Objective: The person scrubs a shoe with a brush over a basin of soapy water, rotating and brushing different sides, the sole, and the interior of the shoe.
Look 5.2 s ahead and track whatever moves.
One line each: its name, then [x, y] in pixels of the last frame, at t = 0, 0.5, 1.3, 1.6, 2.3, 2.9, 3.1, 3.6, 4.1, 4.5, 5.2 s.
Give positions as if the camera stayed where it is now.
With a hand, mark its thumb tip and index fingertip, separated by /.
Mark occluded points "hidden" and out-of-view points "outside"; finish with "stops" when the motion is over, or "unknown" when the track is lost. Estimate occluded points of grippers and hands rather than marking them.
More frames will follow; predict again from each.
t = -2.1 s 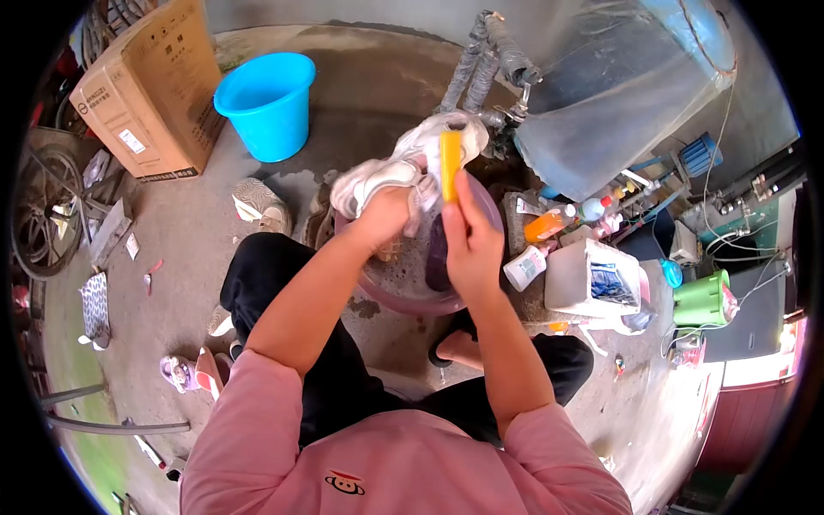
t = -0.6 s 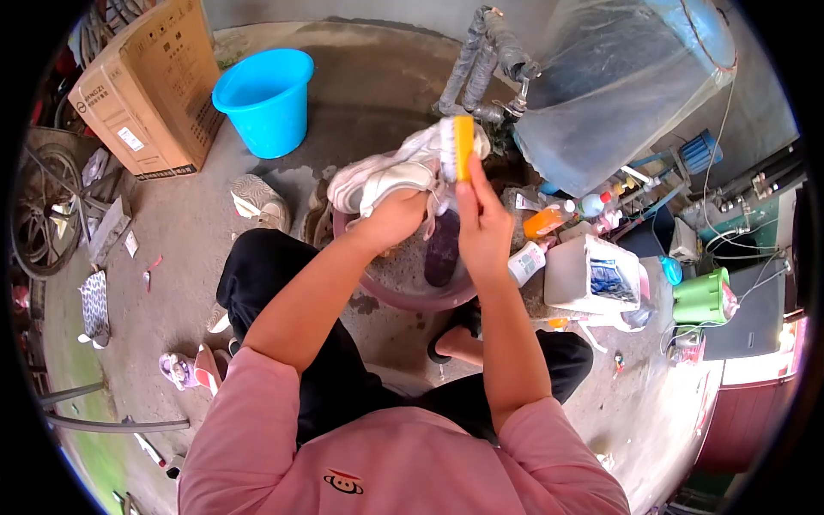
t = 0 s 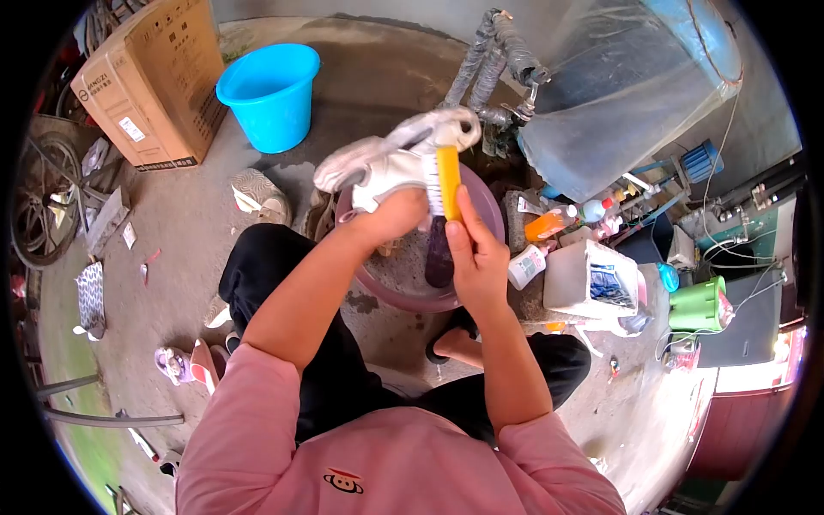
white and pink child's shoe: [397, 157] [426, 181] [418, 172] [414, 177] [403, 169] [408, 177] [413, 185] [432, 179] [433, 187] [473, 177] [421, 137]
yellow scrub brush: [444, 180] [467, 164] [478, 148] [462, 167] [453, 175] [486, 149] [505, 148] [541, 167] [462, 183] [461, 191] [461, 209]
left hand: [432, 200]/[441, 201] [455, 223]/[457, 232] [447, 205]/[444, 203] [446, 216]/[443, 213] [433, 210]/[436, 194] [439, 214]/[448, 193] [425, 210]/[439, 196] [438, 216]/[438, 223] [421, 209]/[429, 205] [411, 157]/[386, 146] [422, 154]/[430, 152]
right hand: [456, 216]/[467, 182] [469, 208]/[484, 177] [469, 191]/[488, 161] [465, 207]/[484, 175] [461, 211]/[479, 178] [486, 191]/[498, 165] [500, 186]/[510, 163] [534, 189]/[535, 176] [462, 254]/[468, 235] [482, 224]/[474, 220] [456, 250]/[471, 214]

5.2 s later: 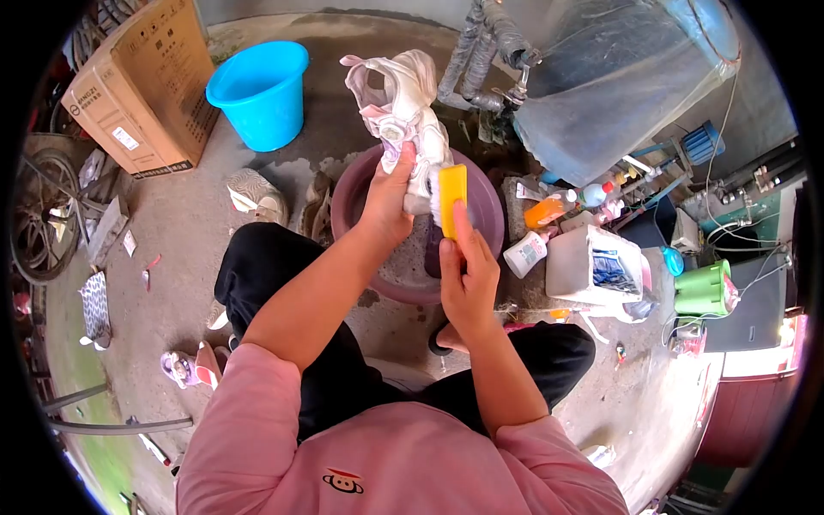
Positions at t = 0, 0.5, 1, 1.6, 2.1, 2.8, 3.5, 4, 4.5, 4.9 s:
white and pink child's shoe: [407, 126] [392, 124] [418, 137] [420, 130] [419, 126] [419, 137] [400, 127] [426, 146] [413, 138] [416, 136]
yellow scrub brush: [449, 198] [437, 193] [463, 151] [460, 125] [459, 147] [458, 134] [435, 189] [460, 152] [452, 148] [454, 139]
left hand: [408, 144]/[417, 141] [394, 146]/[405, 144] [400, 153]/[414, 152] [406, 149]/[418, 149] [397, 147]/[407, 145] [399, 152]/[415, 155] [394, 152]/[411, 155] [407, 162]/[419, 161] [400, 156]/[415, 156] [397, 153]/[409, 153]
right hand: [447, 242]/[460, 203] [439, 225]/[453, 190] [453, 199]/[467, 165] [455, 181]/[463, 149] [451, 200]/[462, 164] [448, 190]/[460, 154] [435, 228]/[448, 191] [448, 205]/[460, 169] [447, 199]/[456, 163] [443, 192]/[454, 159]

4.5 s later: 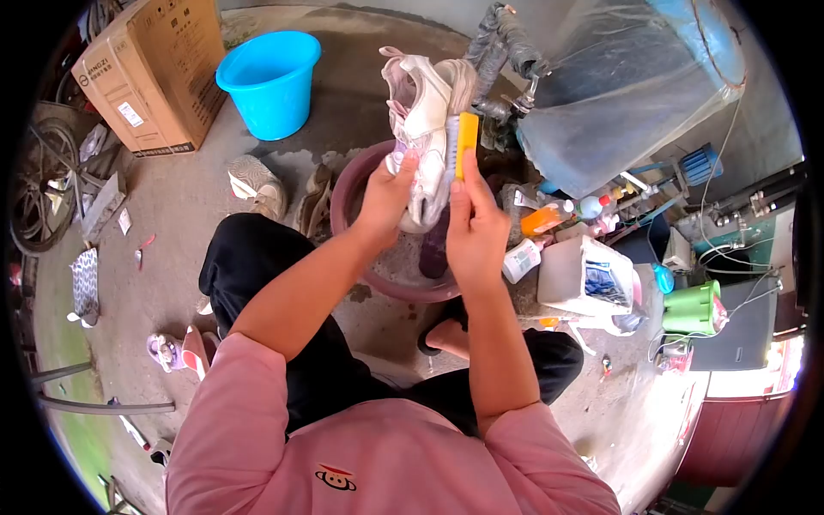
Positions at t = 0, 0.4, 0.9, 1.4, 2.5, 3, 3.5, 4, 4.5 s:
white and pink child's shoe: [425, 134] [427, 133] [436, 138] [433, 139] [397, 117] [400, 121] [407, 125] [403, 126] [413, 133]
yellow scrub brush: [463, 145] [466, 137] [476, 130] [472, 132] [424, 195] [424, 201] [435, 193] [439, 181] [454, 167]
left hand: [411, 150]/[424, 152] [408, 148]/[419, 149] [417, 153]/[429, 154] [413, 153]/[428, 156] [392, 139]/[412, 144] [394, 139]/[415, 147] [398, 149]/[411, 149] [398, 147]/[415, 151] [404, 155]/[420, 155]
right hand: [454, 194]/[466, 161] [452, 187]/[464, 156] [460, 175]/[472, 145] [459, 184]/[474, 153] [425, 226]/[440, 191] [424, 237]/[436, 204] [430, 230]/[444, 195] [436, 220]/[450, 188] [445, 209]/[457, 177]

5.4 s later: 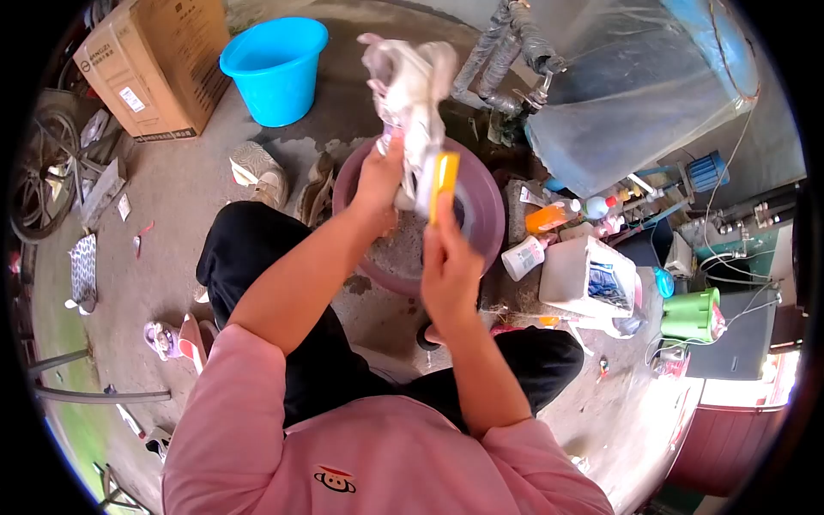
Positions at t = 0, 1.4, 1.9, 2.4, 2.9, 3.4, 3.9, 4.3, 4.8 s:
white and pink child's shoe: [412, 113] [494, 129] [461, 139] [454, 133] [435, 162] [448, 163] [443, 162] [443, 171] [429, 157]
yellow scrub brush: [440, 184] [529, 176] [503, 174] [445, 199] [463, 118] [485, 130] [482, 134] [482, 128] [469, 135]
left hand: [399, 132]/[415, 139] [423, 129]/[459, 135] [449, 152]/[468, 151] [411, 118]/[450, 130] [414, 127]/[426, 131] [433, 139]/[434, 140] [429, 138]/[430, 138] [430, 143]/[431, 144] [418, 131]/[417, 130]
right hand: [431, 229]/[446, 193] [493, 193]/[507, 173] [491, 204]/[512, 184] [448, 242]/[468, 203] [458, 165]/[471, 132] [476, 177]/[488, 146] [472, 182]/[481, 153] [475, 177]/[483, 149] [455, 190]/[465, 157]

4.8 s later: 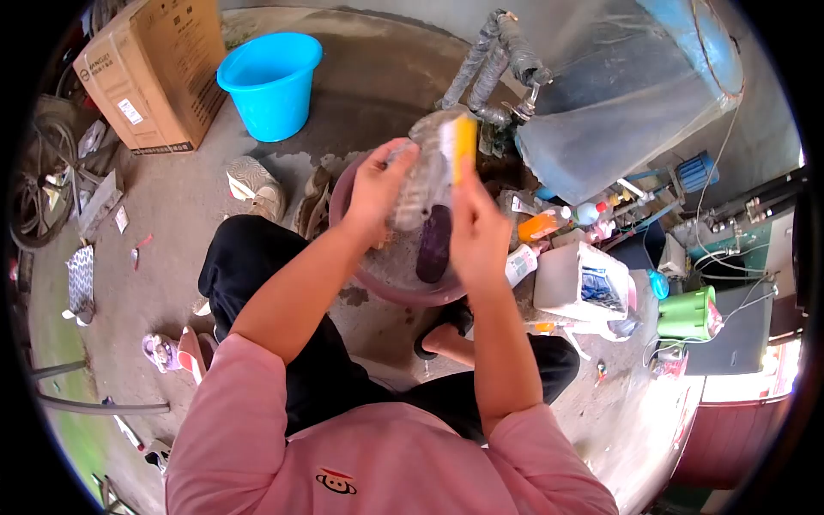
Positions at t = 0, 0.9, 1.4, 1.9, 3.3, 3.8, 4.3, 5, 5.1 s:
white and pink child's shoe: [422, 170] [415, 169] [430, 172] [439, 189] [413, 155] [432, 155] [449, 160] [440, 153] [439, 156]
yellow scrub brush: [460, 148] [448, 142] [477, 122] [498, 137] [386, 220] [431, 175] [434, 183] [416, 203] [425, 205]
left hand: [412, 145]/[411, 144] [407, 146]/[411, 145] [418, 149]/[419, 140] [429, 167]/[430, 157] [394, 142]/[404, 146] [399, 149]/[433, 147] [410, 154]/[443, 152] [408, 151]/[436, 149] [407, 155]/[435, 153]
right hand: [448, 200]/[457, 169] [447, 186]/[460, 154] [472, 165]/[482, 138] [485, 171]/[496, 150] [397, 262]/[404, 227] [423, 230]/[434, 196] [431, 233]/[438, 202] [418, 247]/[428, 216] [425, 245]/[437, 214]

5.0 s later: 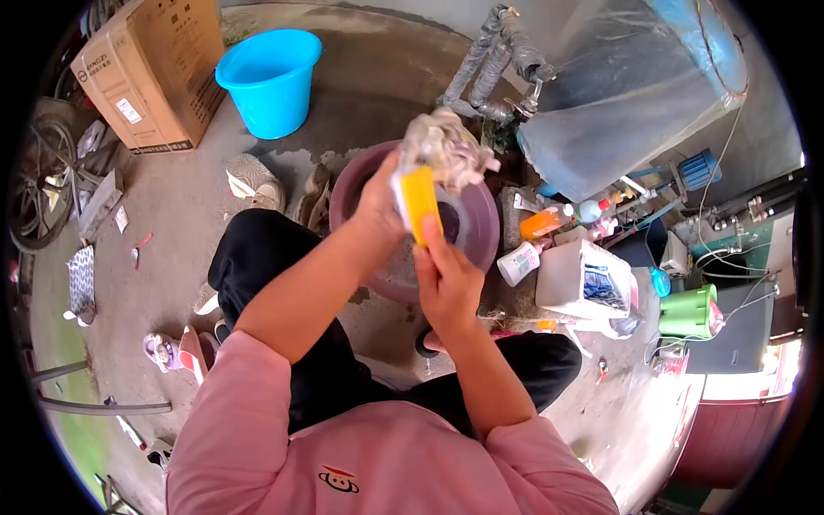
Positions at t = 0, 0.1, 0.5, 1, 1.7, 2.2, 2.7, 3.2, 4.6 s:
white and pink child's shoe: [442, 152] [440, 154] [454, 200] [450, 224] [473, 205] [452, 168] [427, 184] [403, 170] [422, 176]
yellow scrub brush: [417, 203] [426, 205] [524, 150] [506, 175] [530, 201] [508, 202] [520, 142] [464, 175] [520, 139]
left hand: [408, 149]/[437, 148] [408, 154]/[436, 151] [441, 176]/[463, 181] [449, 200]/[437, 194] [438, 194]/[464, 204] [471, 172]/[483, 170] [473, 189]/[473, 175] [443, 191]/[447, 175] [460, 212]/[461, 215]
right hand: [419, 249]/[430, 217] [426, 246]/[438, 214] [486, 205]/[530, 162] [483, 208]/[501, 188] [510, 223]/[516, 210] [501, 221]/[508, 204] [499, 188]/[517, 159] [459, 219]/[472, 184] [505, 180]/[519, 157]

